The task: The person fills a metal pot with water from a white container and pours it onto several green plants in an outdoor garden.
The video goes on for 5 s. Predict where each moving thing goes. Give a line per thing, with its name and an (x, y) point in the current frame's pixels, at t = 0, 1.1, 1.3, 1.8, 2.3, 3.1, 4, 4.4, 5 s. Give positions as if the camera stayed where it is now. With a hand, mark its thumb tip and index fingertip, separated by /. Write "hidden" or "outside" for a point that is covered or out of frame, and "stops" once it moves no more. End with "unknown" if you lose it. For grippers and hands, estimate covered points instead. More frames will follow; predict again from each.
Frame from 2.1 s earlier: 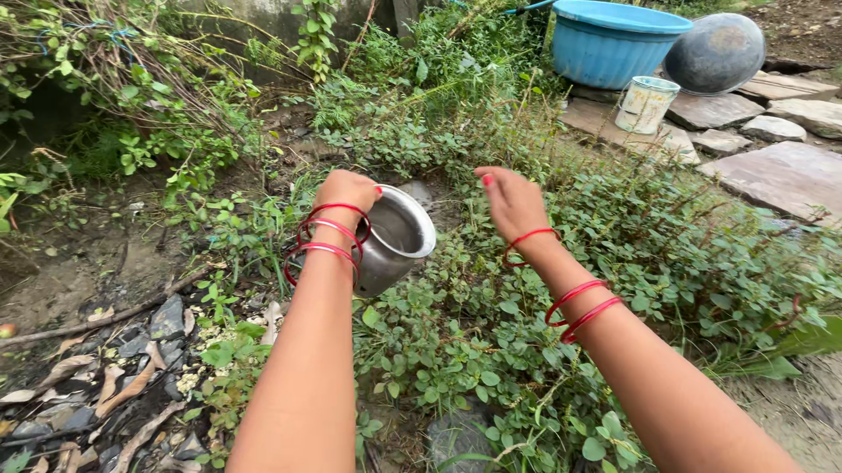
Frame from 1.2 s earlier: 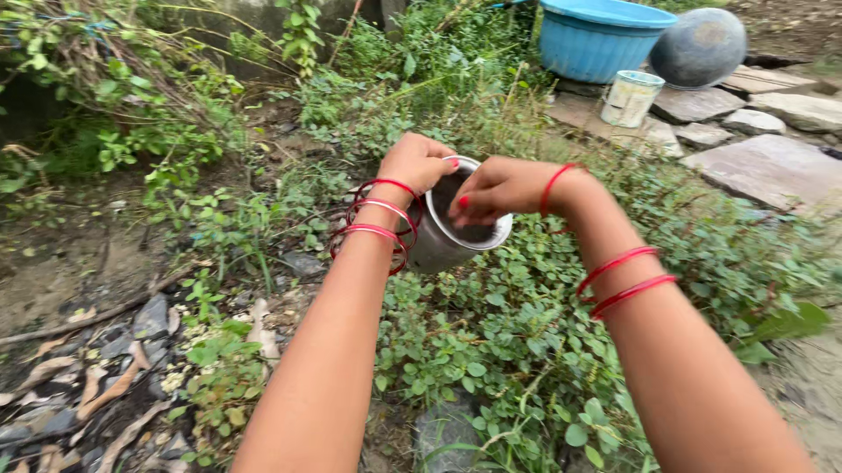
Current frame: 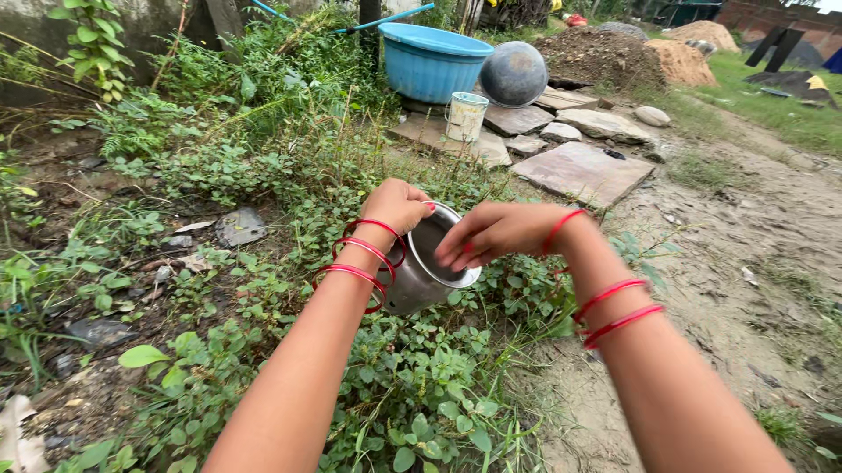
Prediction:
steel metal pot: (428, 260) (340, 258) (362, 254) (426, 265) (379, 249) (442, 261) (414, 243) (427, 250) (295, 238)
left hand: (431, 209)/(429, 205) (333, 208)/(330, 205) (359, 205)/(356, 201) (438, 212)/(438, 205) (377, 197)/(375, 190) (455, 201)/(459, 196) (413, 188)/(410, 182) (439, 193)/(442, 188) (292, 180)/(285, 175)
right hand: (467, 254)/(445, 260) (464, 189)/(455, 193) (452, 167)/(437, 181) (430, 276)/(414, 272) (486, 240)/(478, 261) (427, 269)/(414, 254) (516, 162)/(498, 187) (420, 282)/(407, 270) (428, 171)/(410, 145)

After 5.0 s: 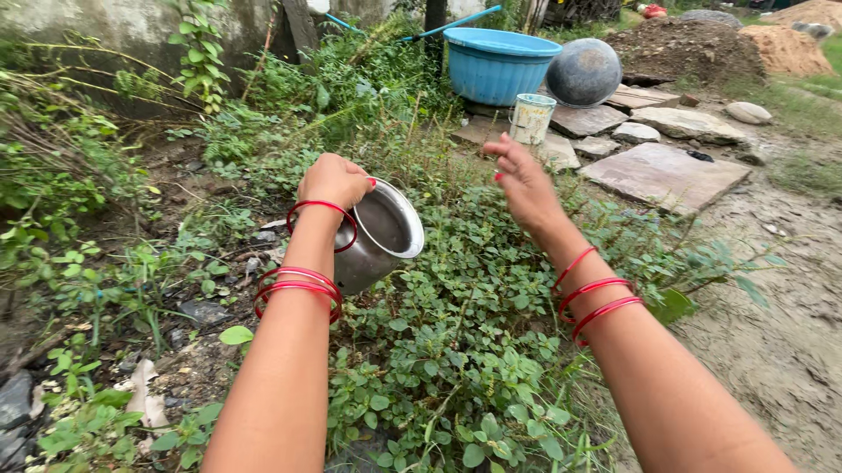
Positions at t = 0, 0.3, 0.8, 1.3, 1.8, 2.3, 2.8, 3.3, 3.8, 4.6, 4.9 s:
steel metal pot: (372, 238) (389, 239) (458, 258) (399, 236) (425, 245) (416, 251) (347, 260) (391, 275) (289, 271) (384, 283) (350, 272)
left hand: (372, 184)/(366, 179) (384, 188)/(379, 182) (469, 203)/(471, 195) (394, 181)/(392, 178) (430, 189)/(430, 182) (406, 191)/(407, 191) (341, 209)/(336, 205) (392, 222)/(395, 216) (270, 218)/(270, 214) (376, 229)/(381, 227) (345, 221)/(347, 223)
right hand: (501, 176)/(484, 150) (495, 201)/(475, 178) (440, 287)/(418, 269) (540, 181)/(521, 172) (446, 228)/(426, 233) (436, 204)/(419, 211) (474, 178)/(459, 166) (378, 299)/(364, 284) (414, 199)/(410, 201) (370, 282)/(359, 285) (437, 194)/(428, 199)

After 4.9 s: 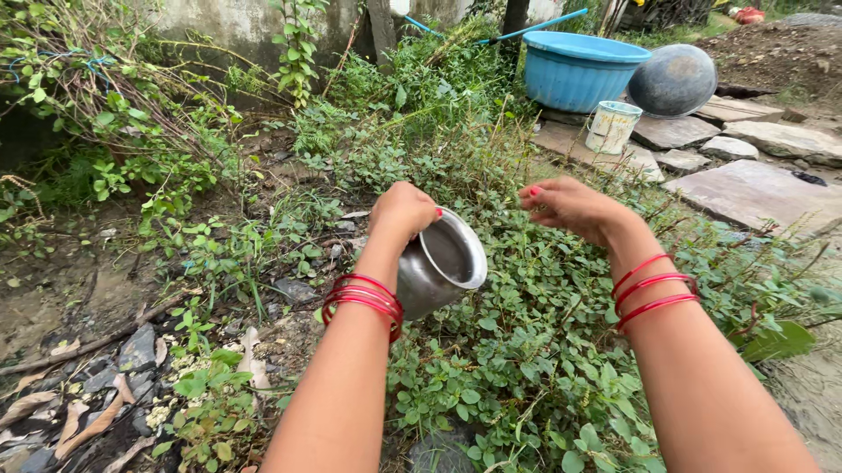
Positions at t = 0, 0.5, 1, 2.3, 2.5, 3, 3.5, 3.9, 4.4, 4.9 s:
steel metal pot: (433, 264) (459, 264) (472, 258) (520, 255) (531, 254) (573, 255) (552, 251) (581, 257) (596, 263) (549, 249)
left hand: (433, 215)/(434, 217) (466, 211)/(472, 210) (480, 209)/(483, 206) (531, 207)/(529, 207) (539, 204)/(537, 202) (588, 199)/(590, 198) (569, 199)/(568, 195) (599, 205)/(596, 201) (619, 206)/(616, 200) (560, 195)/(560, 194)
right hand: (525, 194)/(513, 198) (469, 254)/(454, 259) (556, 182)/(531, 194) (696, 166)/(674, 162) (684, 168)/(655, 173) (571, 249)/(552, 253) outside/(797, 195) (752, 201)/(719, 212) (578, 270)/(564, 257) (667, 216)/(650, 224)

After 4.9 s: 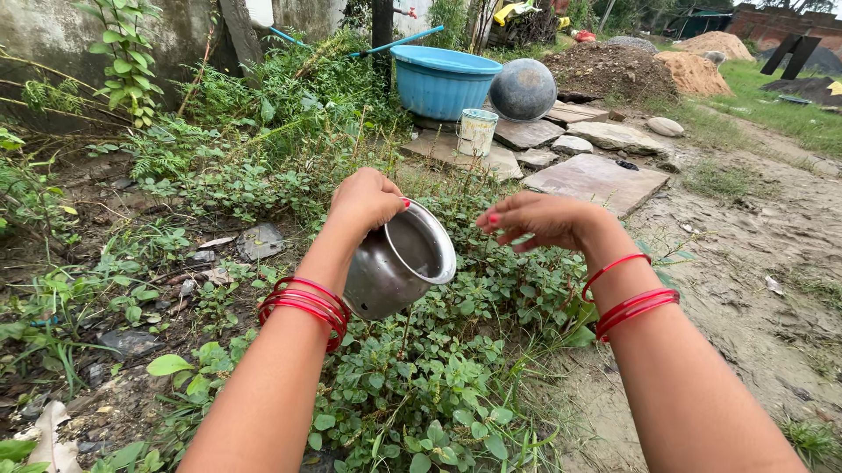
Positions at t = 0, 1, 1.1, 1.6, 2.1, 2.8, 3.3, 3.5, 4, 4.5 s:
steel metal pot: (397, 260) (419, 263) (408, 260) (425, 256) (441, 260) (419, 255) (422, 257) (438, 257) (435, 255) (423, 253)
left hand: (400, 206)/(401, 205) (428, 208)/(427, 206) (417, 206)/(418, 204) (432, 197)/(432, 199) (449, 196)/(450, 196) (420, 200)/(424, 200) (432, 202)/(434, 200) (452, 201)/(454, 198) (443, 198)/(444, 199) (427, 198)/(427, 199)
right hand: (489, 218)/(481, 227) (505, 179)/(490, 200) (524, 193)/(513, 205) (455, 226)/(439, 239) (458, 228)/(451, 246) (510, 211)/(504, 231) (496, 199)/(475, 214) (445, 254)/(427, 254) (473, 215)/(459, 231) (531, 181)/(536, 173)

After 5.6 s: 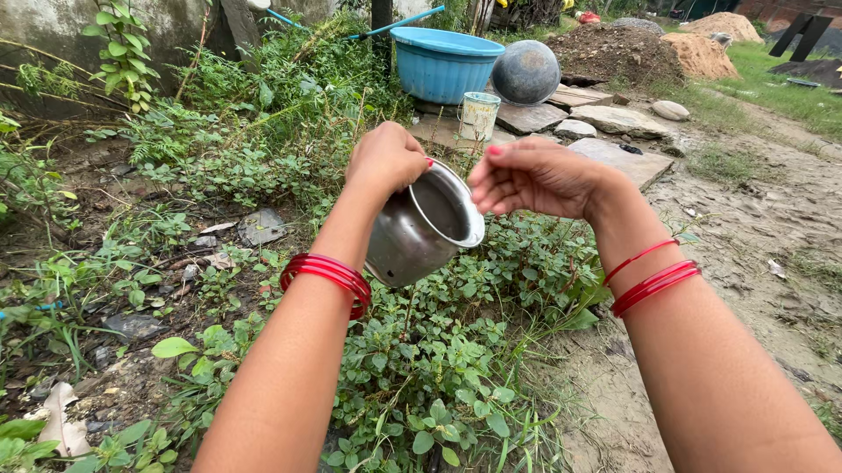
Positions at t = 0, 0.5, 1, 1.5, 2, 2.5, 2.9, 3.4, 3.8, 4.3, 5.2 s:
steel metal pot: (420, 225) (402, 225) (434, 228) (418, 229) (417, 232) (441, 225) (440, 223) (396, 221) (392, 226) (414, 232) (384, 225)
left hand: (422, 164)/(423, 164) (402, 164)/(404, 165) (440, 166)/(445, 164) (418, 170)/(424, 171) (421, 174)/(421, 174) (449, 162)/(454, 161) (447, 160)/(451, 158) (398, 159)/(398, 161) (393, 164)/(393, 164) (420, 173)/(424, 173) (369, 178)/(377, 177)
right hand: (490, 149)/(477, 177) (494, 201)/(497, 232) (430, 226)/(424, 236) (485, 171)/(483, 196) (511, 156)/(507, 176) (431, 232)/(415, 228) (445, 226)/(438, 225) (509, 144)/(492, 148) (517, 130)/(487, 152) (461, 175)/(442, 198) (482, 168)/(502, 171)

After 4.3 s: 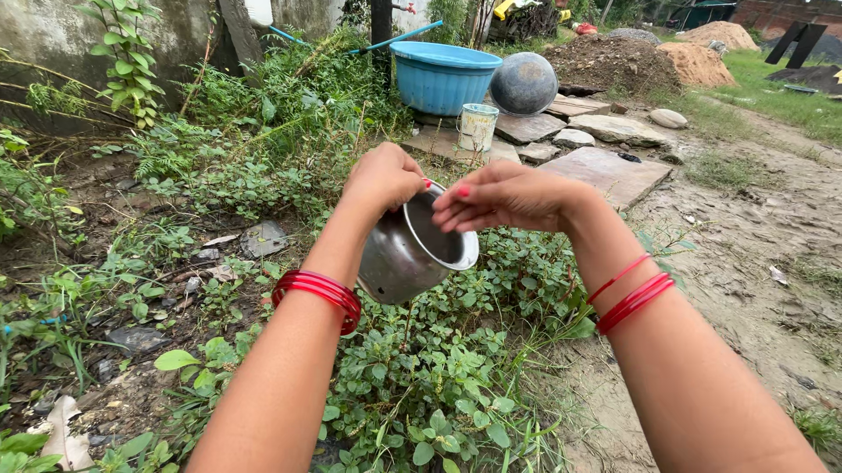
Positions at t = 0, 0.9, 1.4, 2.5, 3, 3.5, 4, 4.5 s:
steel metal pot: (414, 243) (385, 237) (414, 235) (322, 228) (313, 233) (329, 243) (360, 251) (268, 235)
left hand: (420, 186)/(424, 185) (370, 191)/(379, 189) (420, 179)/(422, 174) (301, 177)/(301, 175) (290, 182)/(291, 180) (319, 186)/(318, 184) (360, 196)/(364, 192) (241, 175)/(249, 174)
right hand: (459, 188)/(442, 209) (481, 180)/(501, 182) (401, 244)/(390, 227) (409, 207)/(403, 233) (402, 165)/(390, 182) (373, 184)/(363, 196) (344, 275)/(332, 253) (359, 205)/(360, 237)

